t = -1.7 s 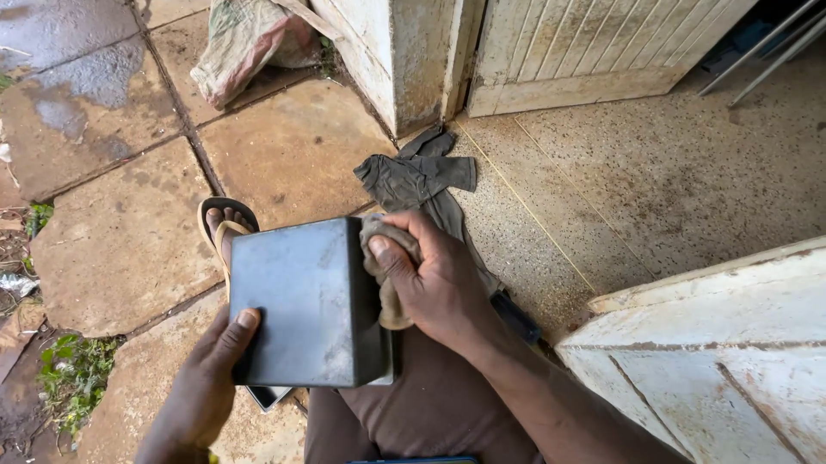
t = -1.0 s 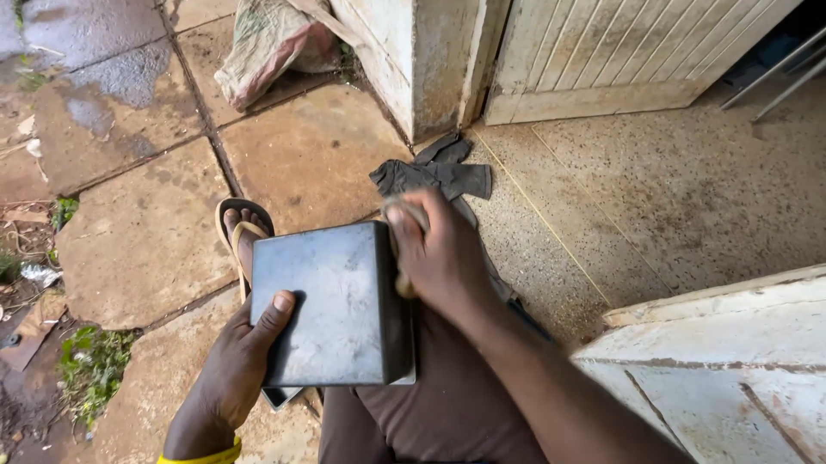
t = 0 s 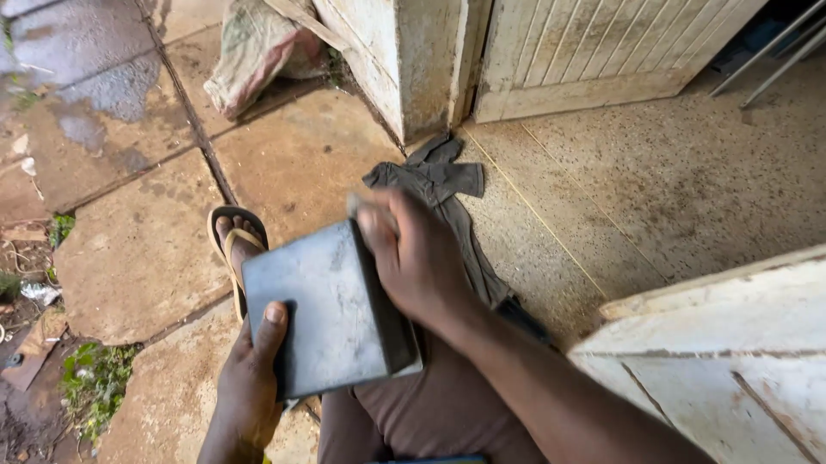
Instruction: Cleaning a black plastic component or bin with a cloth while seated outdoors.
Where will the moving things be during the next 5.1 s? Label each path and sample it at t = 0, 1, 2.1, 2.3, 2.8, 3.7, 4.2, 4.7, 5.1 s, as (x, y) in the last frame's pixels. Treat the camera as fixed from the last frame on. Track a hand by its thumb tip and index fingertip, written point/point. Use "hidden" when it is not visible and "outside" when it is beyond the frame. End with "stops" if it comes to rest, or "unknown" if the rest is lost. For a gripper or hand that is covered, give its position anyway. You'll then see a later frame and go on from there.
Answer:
black plastic bin: (328, 309) (314, 305) (324, 315) (323, 319) (325, 322) (327, 316) (336, 328) (331, 318) (331, 313)
beige cleaning cloth: (361, 217) (374, 335) (445, 363) (438, 352) (429, 295) (461, 358) (380, 231) (467, 338) (436, 287)
left hand: (273, 307)/(288, 305) (273, 304)/(290, 304) (266, 324)/(285, 313) (267, 327)/(282, 319) (268, 339)/(282, 321) (271, 329)/(287, 321) (284, 339)/(294, 335) (267, 347)/(292, 336) (293, 347)/(303, 323)
right hand: (368, 227)/(370, 212) (348, 338)/(350, 313) (437, 335)/(426, 324) (423, 328)/(422, 316) (403, 301)/(399, 291) (445, 361)/(442, 344) (364, 220)/(369, 213) (456, 314)/(444, 308) (430, 268)/(431, 251)

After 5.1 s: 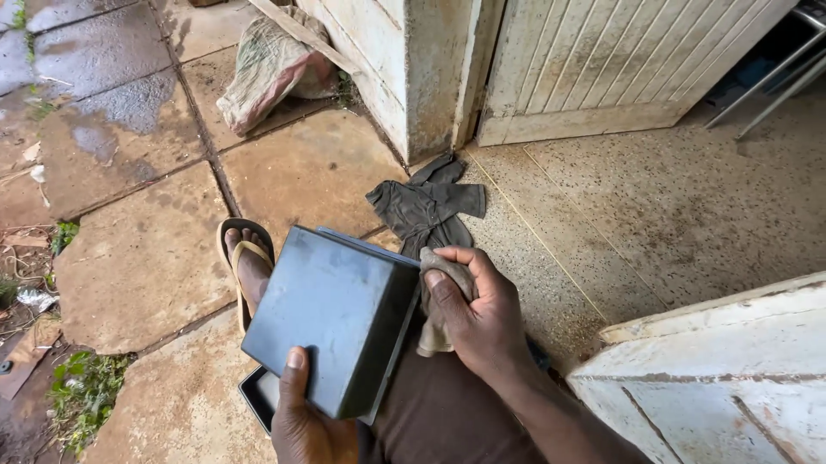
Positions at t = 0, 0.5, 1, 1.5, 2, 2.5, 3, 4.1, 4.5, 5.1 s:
black plastic bin: (333, 322) (332, 312) (325, 303) (334, 297) (341, 308) (337, 304) (355, 306) (366, 327) (361, 274) (379, 309)
beige cleaning cloth: (439, 299) (432, 344) (435, 333) (425, 350) (447, 275) (403, 325) (456, 262) (424, 240) (439, 265) (433, 254)
left hand: (295, 354)/(305, 332) (303, 350)/(310, 330) (304, 344)/(313, 318) (306, 334)/(310, 314) (303, 339)/(319, 327) (292, 332)/(322, 320) (284, 330)/(318, 312) (295, 310)/(333, 299) (303, 316)/(340, 295) (304, 320)/(339, 301)
right hand: (434, 280)/(435, 264) (416, 342)/(421, 322) (400, 365)/(411, 353) (400, 361)/(410, 346) (451, 248)/(447, 239) (368, 348)/(358, 338) (492, 245)/(451, 238) (295, 272)/(290, 243) (345, 398)/(338, 378) (423, 281)/(423, 243)

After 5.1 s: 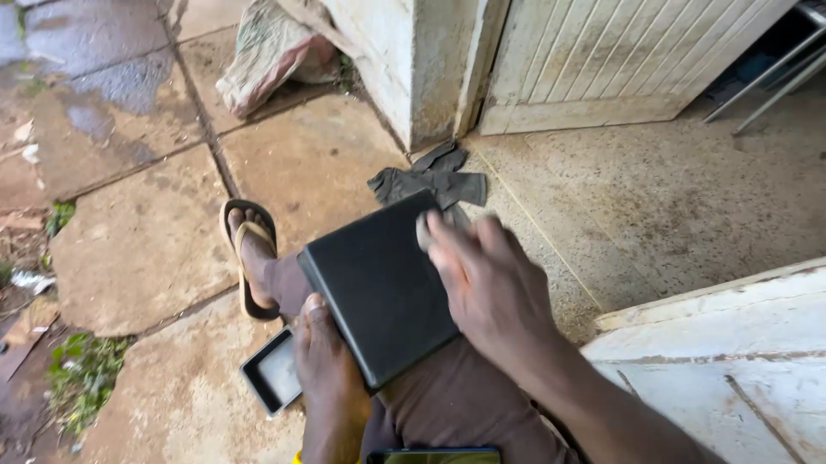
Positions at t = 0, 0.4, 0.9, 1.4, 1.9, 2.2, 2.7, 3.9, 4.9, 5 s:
black plastic bin: (385, 286) (388, 279) (372, 285) (363, 311) (366, 305) (372, 294) (358, 310) (374, 291) (373, 292) (366, 280)
beige cleaning cloth: (441, 229) (542, 316) (527, 293) (371, 213) (387, 211) (434, 235) (533, 321) (525, 272) (427, 314) (467, 326)
left hand: (311, 295)/(346, 278) (302, 302)/(327, 282) (295, 308)/(324, 291) (297, 308)/(330, 293) (295, 309)/(323, 290) (290, 314)/(319, 290) (296, 326)/(321, 312) (280, 301)/(330, 271) (271, 285)/(280, 256) (267, 282)/(285, 251)
right hand: (431, 255)/(431, 219) (576, 287)/(538, 269) (577, 297)/(529, 240) (327, 264)/(335, 201) (361, 225)/(366, 185) (430, 258)/(428, 207) (602, 305)/(543, 289) (555, 264)/(525, 233) (424, 341)/(411, 301) (453, 334)/(451, 292)

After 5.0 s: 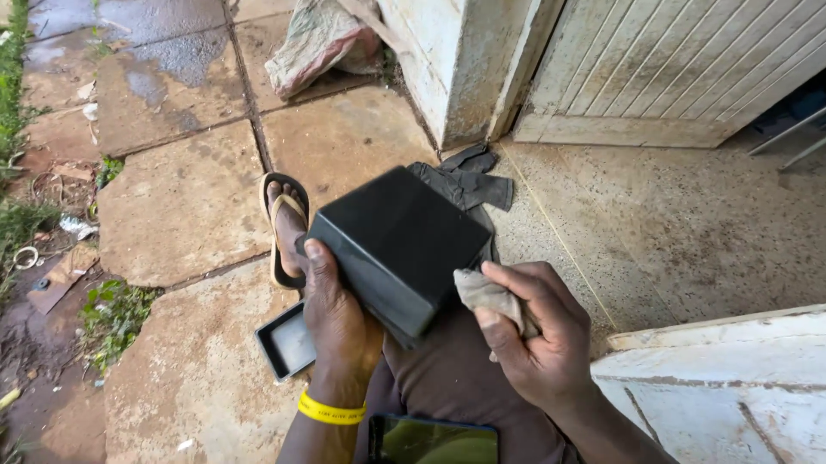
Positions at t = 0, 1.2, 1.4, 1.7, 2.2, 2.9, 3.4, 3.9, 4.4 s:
black plastic bin: (398, 251) (376, 252) (379, 266) (374, 278) (377, 285) (383, 295) (367, 284) (362, 288) (356, 286)
beige cleaning cloth: (490, 303) (504, 281) (514, 296) (487, 282) (484, 260) (487, 260) (475, 231) (463, 277) (457, 294)
left hand: (309, 239)/(326, 215) (321, 249)/(313, 212) (322, 236)/(307, 244) (341, 226)/(331, 242) (351, 238)/(345, 241) (344, 242)/(345, 231) (329, 242)/(327, 244) (314, 249)/(318, 256) (299, 268)/(327, 275)
right hand: (476, 309)/(479, 268) (502, 260)/(493, 257) (527, 253)/(501, 246) (486, 260)/(476, 252) (476, 239)/(475, 236) (482, 246)/(487, 237) (465, 222)/(470, 210) (451, 273)/(461, 262) (443, 304)/(442, 271)

